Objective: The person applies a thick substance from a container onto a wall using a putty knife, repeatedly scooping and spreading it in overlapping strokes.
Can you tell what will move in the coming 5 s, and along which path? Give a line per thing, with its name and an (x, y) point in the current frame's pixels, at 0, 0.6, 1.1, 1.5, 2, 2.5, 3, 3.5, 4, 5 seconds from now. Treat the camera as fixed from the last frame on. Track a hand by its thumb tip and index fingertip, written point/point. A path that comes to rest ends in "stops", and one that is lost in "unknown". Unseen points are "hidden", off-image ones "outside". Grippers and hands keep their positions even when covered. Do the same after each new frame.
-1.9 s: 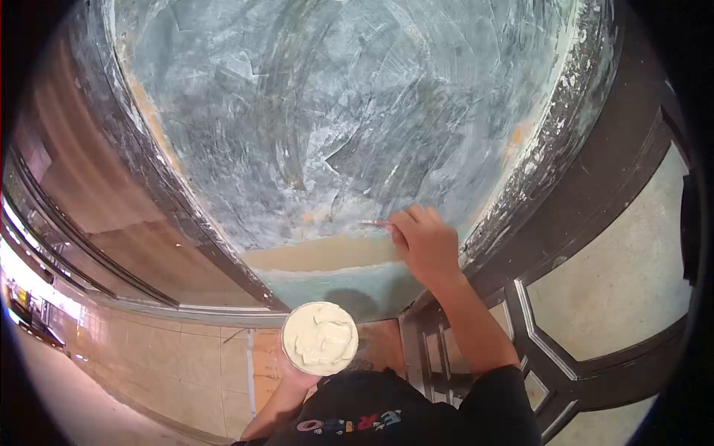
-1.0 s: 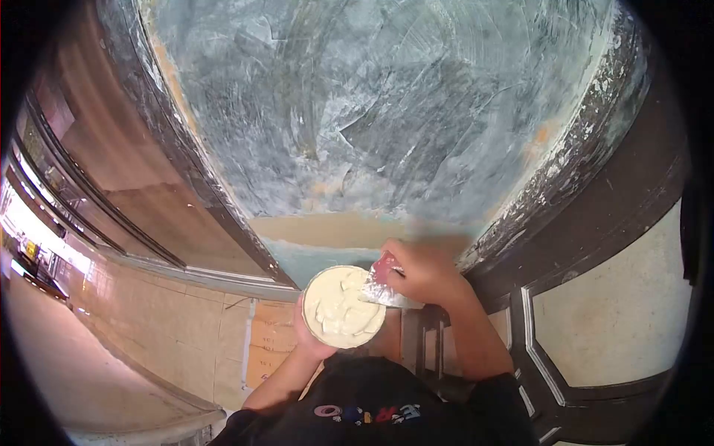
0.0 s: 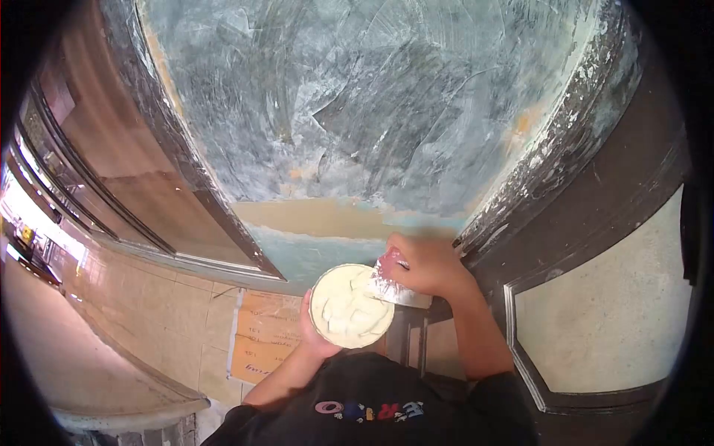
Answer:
round container of cream putty: (351, 306) (323, 307) (306, 310) (293, 312) (295, 310) (298, 309) (302, 311) (306, 313) (299, 316) (276, 305)
putty knife with red handle: (395, 279) (381, 282) (397, 251) (394, 227) (396, 212) (411, 215) (389, 222) (383, 229) (370, 233) (344, 238)
left hand: (309, 289)/(348, 279) (282, 290)/(322, 279) (265, 290)/(305, 280) (253, 296)/(291, 285) (253, 293)/(293, 282) (256, 293)/(294, 281) (264, 293)/(302, 283) (267, 295)/(304, 286) (259, 297)/(298, 289) (241, 285)/(277, 279)
right hand: (391, 266)/(395, 250) (393, 281)/(391, 269) (398, 254)/(407, 248) (403, 228)/(406, 222) (402, 220)/(403, 216) (411, 221)/(417, 218) (401, 227)/(405, 221) (394, 228)/(397, 225) (380, 229)/(381, 226) (345, 241)/(347, 237)

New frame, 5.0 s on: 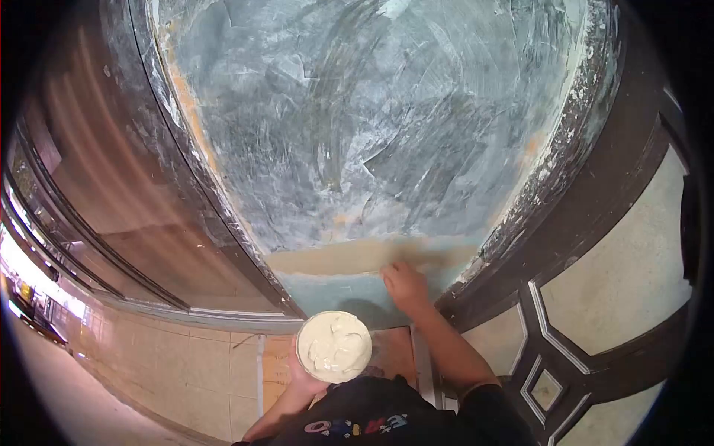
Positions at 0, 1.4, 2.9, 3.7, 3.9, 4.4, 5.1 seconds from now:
round container of cream putty: (334, 347) (311, 344) (374, 324) (374, 330) (366, 331) (352, 330) (360, 326)
putty knife with red handle: (385, 271) (369, 253) (433, 298) (445, 275) (440, 250) stops
left hand: (294, 335)/(328, 322) (274, 333)/(303, 319) (332, 323)/(361, 302) (334, 327)/(364, 306) (327, 329)/(355, 308) (313, 326)/(340, 307) (321, 320)/(350, 303)
right hand: (387, 274)/(387, 270) (378, 258)/(378, 247) (443, 297)/(440, 288) (447, 278)/(453, 269) (447, 251)/(451, 241) stops

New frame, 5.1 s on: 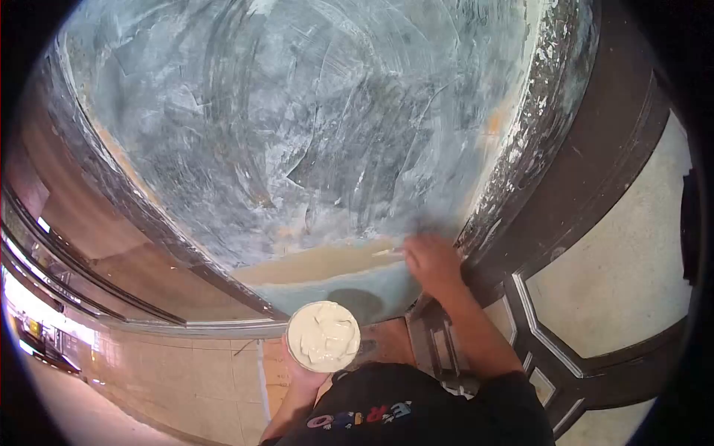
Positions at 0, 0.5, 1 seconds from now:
round container of cream putty: (324, 337) (318, 341) (304, 346)
putty knife with red handle: (396, 252) (380, 261) (365, 264)
left hand: (283, 334)/(312, 314) (277, 340)/(307, 319) (279, 362)/(290, 330)
right hand: (408, 249)/(410, 243) (391, 256)/(391, 251) (375, 261)/(377, 255)

